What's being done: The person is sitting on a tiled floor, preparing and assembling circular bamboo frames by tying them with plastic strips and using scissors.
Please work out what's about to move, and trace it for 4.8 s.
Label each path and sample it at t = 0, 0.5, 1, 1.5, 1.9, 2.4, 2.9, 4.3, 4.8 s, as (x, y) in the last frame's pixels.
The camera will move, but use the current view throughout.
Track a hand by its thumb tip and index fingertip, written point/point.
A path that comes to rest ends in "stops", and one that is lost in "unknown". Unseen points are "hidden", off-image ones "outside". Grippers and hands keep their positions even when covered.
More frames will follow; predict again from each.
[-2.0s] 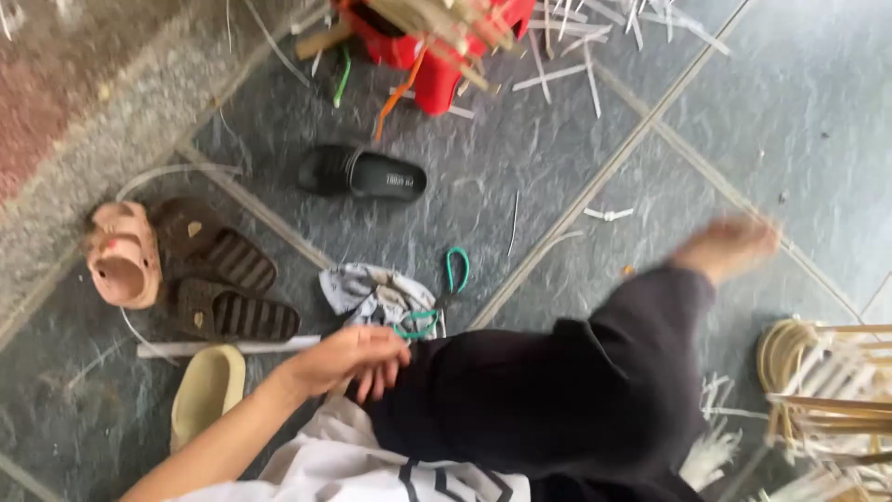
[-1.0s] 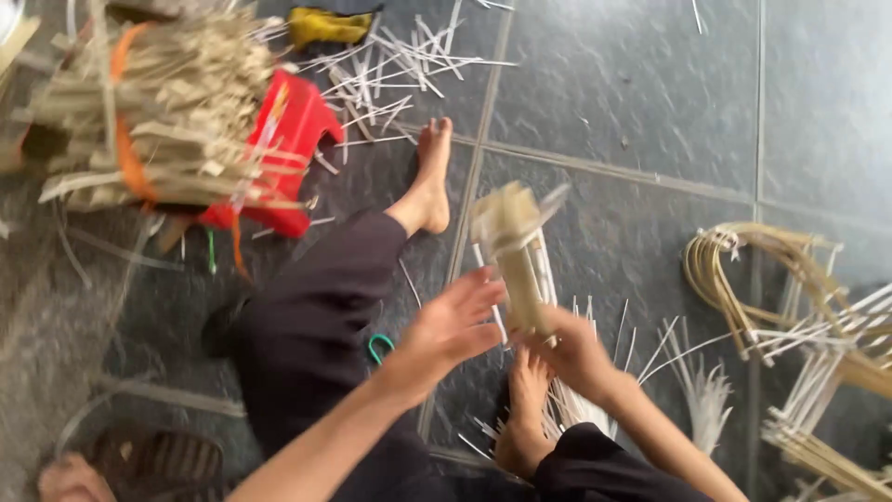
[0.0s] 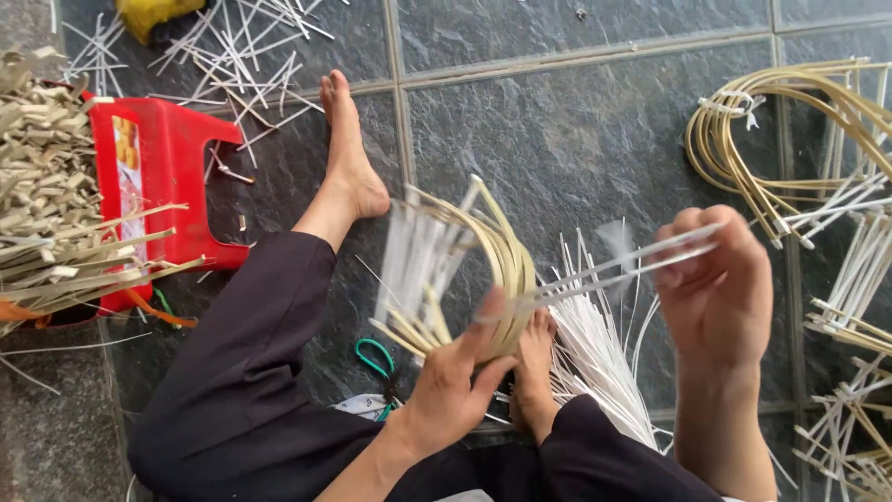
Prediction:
bunch of curved bamboo frames: (460, 265) (445, 288) (442, 282) (433, 286) (425, 294) (414, 298) (422, 301) (441, 299) (453, 292)
pair of U-shaped bamboo frames: hidden hidden hidden hidden hidden (448, 270) (561, 171) stops
left hand: (501, 359)/(489, 284) (455, 321)/(471, 290) (464, 334)/(461, 305) (459, 346)/(461, 316) (453, 345)/(447, 312) (439, 338)/(444, 303) (445, 348)/(450, 315) (450, 350)/(455, 321) (457, 352)/(472, 318)
right hand: (727, 231)/(703, 262) (709, 353)/(706, 341) (568, 357)/(562, 330) (479, 361)/(480, 353) (479, 370)/(477, 358) (494, 348)/(489, 331) (545, 242)/(542, 233) (479, 364)/(474, 348) (484, 359)/(479, 343)

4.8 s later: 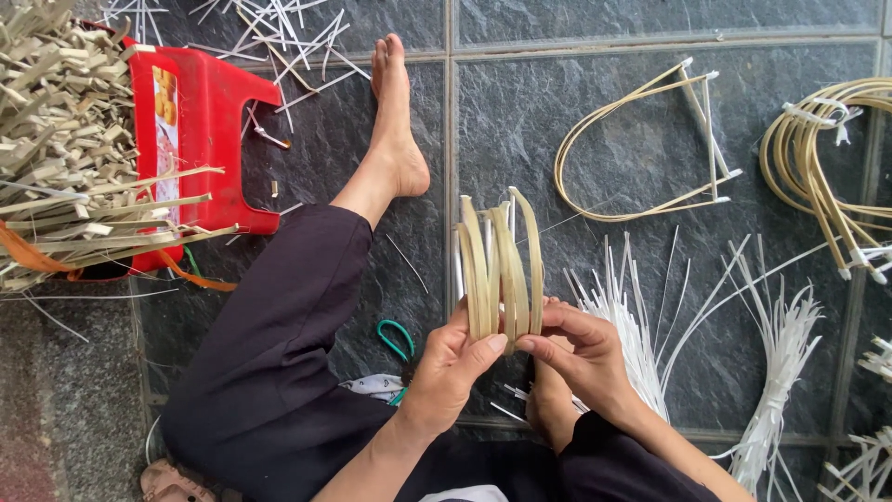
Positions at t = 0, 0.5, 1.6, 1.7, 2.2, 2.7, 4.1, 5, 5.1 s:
bunch of curved bamboo frames: (498, 272) (489, 272) (462, 271) (467, 272) (461, 273) (470, 278) (434, 278) (443, 280) (465, 281)
pair of U-shaped bamboo frames: hidden hidden hidden hidden hidden hidden (684, 202) (678, 47) (642, 82)
left hand: (499, 340)/(517, 304) (494, 332)/(494, 274) (487, 323)/(486, 280) (488, 324)/(490, 291) (485, 324)/(488, 302) (466, 313)/(479, 292) (396, 351)/(437, 302) (475, 337)/(491, 281) (490, 337)/(504, 279)
right hand: (523, 347)/(519, 330) (526, 341)/(523, 313) (504, 355)/(517, 330) (503, 356)/(510, 333) (509, 348)/(510, 323) (530, 351)/(521, 339) (720, 317)/(703, 313) (652, 167)/(649, 159) (640, 175)/(636, 170)

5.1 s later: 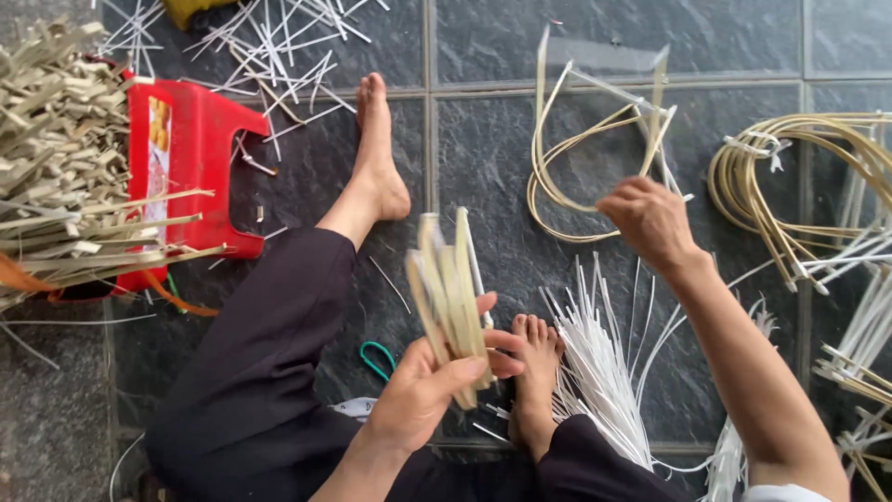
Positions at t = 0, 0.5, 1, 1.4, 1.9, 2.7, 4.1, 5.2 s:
bunch of curved bamboo frames: (449, 300) (452, 288) (466, 292) (458, 298) (459, 295) (425, 312) (550, 282) (482, 300)
pair of U-shaped bamboo frames: (599, 125) (590, 151) stops
left hand: (473, 351)/(484, 298) (496, 358)/(502, 312) (494, 359)/(504, 317) (493, 358)/(509, 335) (491, 357)/(505, 341) (462, 344)/(475, 309) (517, 395)/(520, 367) (435, 305)/(438, 310)
right hand: (604, 206)/(600, 202) (512, 365)/(501, 337) (498, 375)/(497, 360) (499, 374)/(497, 362) (495, 379)/(492, 358) (605, 210)/(599, 198) (593, 268)/(604, 269) (524, 291)/(527, 282)

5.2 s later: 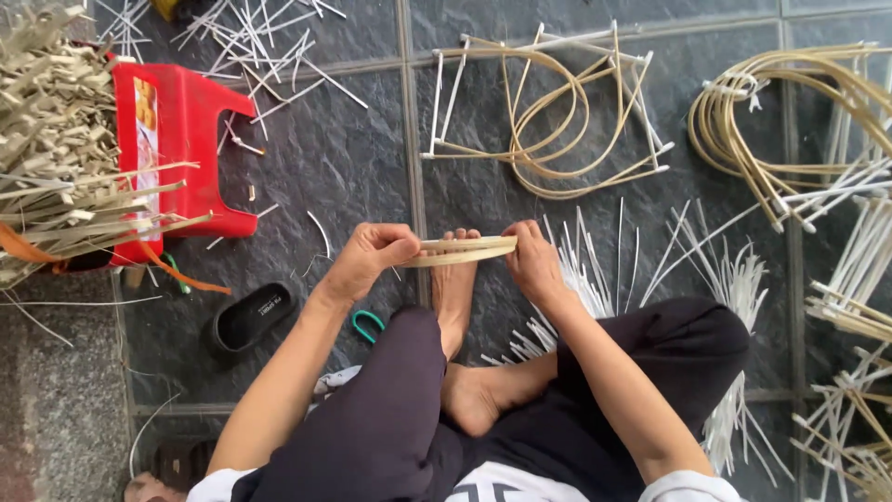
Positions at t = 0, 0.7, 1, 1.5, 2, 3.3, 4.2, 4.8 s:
bunch of curved bamboo frames: (463, 251) (463, 254) (464, 257) (451, 261) (465, 250) (478, 248) (475, 231) (474, 229)
left hand: (414, 249)/(419, 256) (414, 247)/(415, 259) (415, 253)/(415, 259) (414, 246)/(423, 260) (443, 251)/(457, 258) (446, 245)/(457, 253) (446, 232)/(451, 245) (445, 232)/(455, 237)
right hand: (506, 245)/(507, 236) (509, 253)/(508, 243) (508, 259)/(503, 245) (477, 271)/(476, 245) (491, 264)/(491, 218) (511, 247)/(507, 235) (518, 223)/(521, 193) (738, 103)/(703, 114)

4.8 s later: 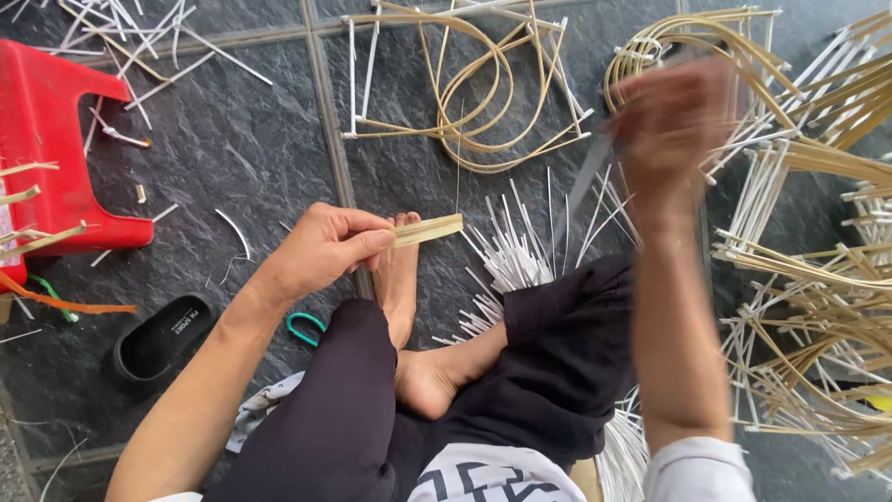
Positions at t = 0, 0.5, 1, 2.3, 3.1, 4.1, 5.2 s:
bunch of curved bamboo frames: (418, 231) (417, 240) (423, 247) (421, 247) (407, 251) stops
long white plastic strip: (588, 174) (560, 202) (417, 293) (410, 305) (407, 309) (411, 311) (439, 287)
left hand: (387, 239)/(398, 241) (389, 246)/(399, 216) (398, 250)/(409, 232) (396, 252)/(406, 244) (397, 254)/(410, 251) (402, 258)/(410, 253) (410, 255)/(413, 259)
right hand: (670, 89)/(637, 101) (486, 278)/(478, 268) (411, 277)/(409, 274) (423, 279)/(410, 286) (415, 268)/(401, 250) (428, 260)/(424, 234) (419, 231)/(410, 231)

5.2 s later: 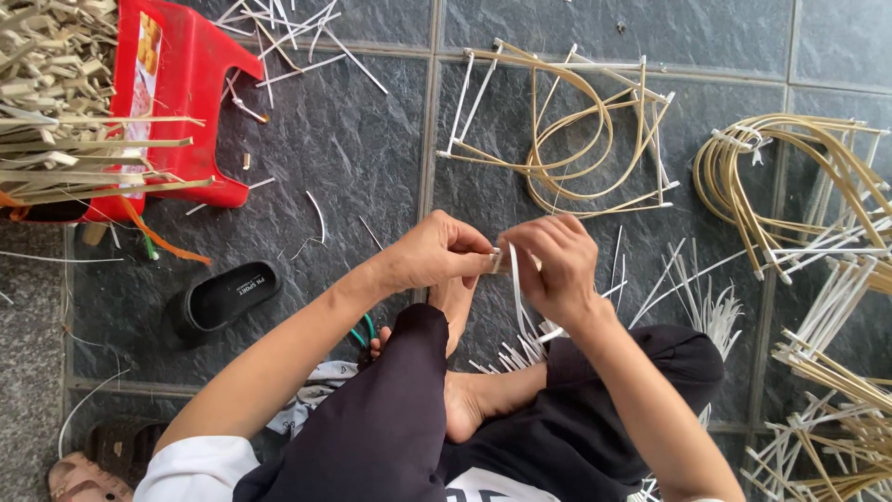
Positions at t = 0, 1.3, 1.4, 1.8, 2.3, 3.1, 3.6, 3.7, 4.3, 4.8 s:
long white plastic strip: (519, 300) (496, 205) (493, 206) (513, 304) (498, 310) (478, 199) (526, 288) (533, 310) (492, 288) (422, 234)
left hand: (496, 263)/(496, 267) (484, 265)/(483, 268) (485, 264)/(484, 268) (483, 265)/(487, 268) (481, 264)/(489, 260) (481, 256)/(475, 264) (480, 262)/(486, 263) (479, 266)/(487, 267) (479, 264)/(485, 253) (481, 257)/(478, 259)
right hand: (515, 242)/(509, 240) (526, 247)/(523, 241) (492, 281)/(491, 275) (502, 252)/(500, 246) (491, 232)/(493, 233) (520, 235)/(527, 226) (498, 249)/(501, 238) (496, 238)/(500, 228) (493, 232)/(489, 234) (508, 258)/(509, 253)

